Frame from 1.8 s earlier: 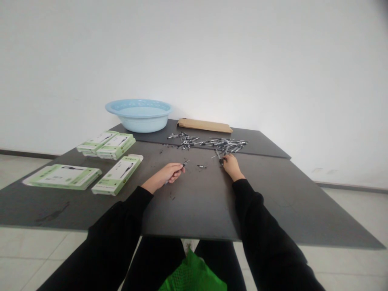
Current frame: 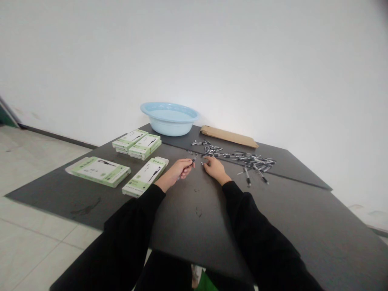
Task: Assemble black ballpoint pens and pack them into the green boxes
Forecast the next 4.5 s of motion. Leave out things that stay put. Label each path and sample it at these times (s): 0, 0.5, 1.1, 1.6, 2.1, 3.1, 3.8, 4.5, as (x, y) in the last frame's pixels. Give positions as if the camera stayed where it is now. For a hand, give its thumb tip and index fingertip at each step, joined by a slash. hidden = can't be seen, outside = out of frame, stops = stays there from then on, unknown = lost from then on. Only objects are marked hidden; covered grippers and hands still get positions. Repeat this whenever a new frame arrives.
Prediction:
black ballpoint pen: (187, 167) (187, 168) (186, 169) (195, 178) (196, 181) (199, 183) (204, 187) (206, 180)
small silver pen tip: hidden hidden (201, 166) (214, 175) (212, 178) (212, 180) (217, 176) (220, 173)
left hand: (193, 163)/(194, 168) (192, 163)/(193, 169) (192, 164)/(192, 169) (204, 177)/(202, 182) (205, 180)/(204, 186) (209, 184)/(208, 188) (215, 182)/(212, 187) (210, 176)/(207, 179)
right hand: (205, 164)/(204, 159) (203, 165)/(201, 166) (201, 166)/(200, 166) (216, 176)/(215, 175) (214, 180)/(212, 179) (213, 180)/(212, 180) (217, 175)/(215, 177) (222, 172)/(219, 175)

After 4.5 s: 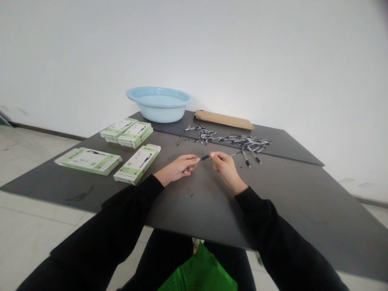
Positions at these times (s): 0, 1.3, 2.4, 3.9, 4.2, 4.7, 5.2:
black ballpoint pen: (196, 163) (195, 159) (200, 163) (171, 155) (173, 156) stops
small silver pen tip: (210, 155) (208, 149) (214, 158) (180, 147) (182, 147) stops
clear and black pen cap: hidden (219, 164) (219, 164) (219, 163) (218, 163) (216, 153) (211, 153)
left hand: (201, 159)/(198, 163) (197, 160)/(201, 161) (201, 166)/(205, 166) (171, 157)/(173, 158) (174, 159)/(172, 158) (223, 154)/(224, 155) (215, 155)/(213, 155)
right hand: (211, 154)/(210, 157) (223, 158)/(218, 148) (216, 155)/(218, 151) (221, 165)/(218, 164) (220, 164)/(217, 164) (220, 154)/(215, 153) (232, 157)/(226, 157)

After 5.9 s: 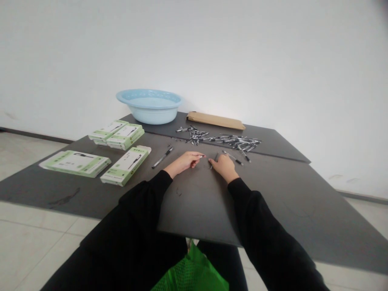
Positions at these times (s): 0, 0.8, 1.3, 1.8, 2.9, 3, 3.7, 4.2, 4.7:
thin pen refill: (214, 161) (211, 154) (206, 158) stops
right hand: (212, 159)/(218, 160) (208, 157)/(212, 154) (212, 150)/(206, 158) (212, 150)/(205, 158) (212, 150)/(206, 159) (212, 150)/(206, 158) (212, 150)/(205, 159) (212, 150)/(206, 159) (206, 156)/(202, 162)

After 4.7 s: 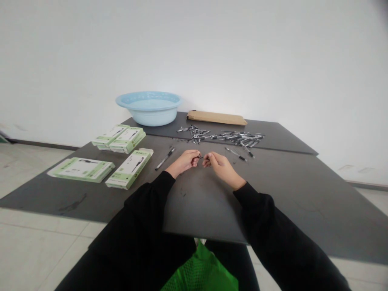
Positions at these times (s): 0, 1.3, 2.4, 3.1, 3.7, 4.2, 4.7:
right hand: (208, 154)/(204, 161) (207, 167)/(206, 170) (209, 167)/(207, 168) (207, 167)/(204, 167) (207, 166)/(204, 167) (207, 166)/(204, 167) (210, 163)/(206, 166)

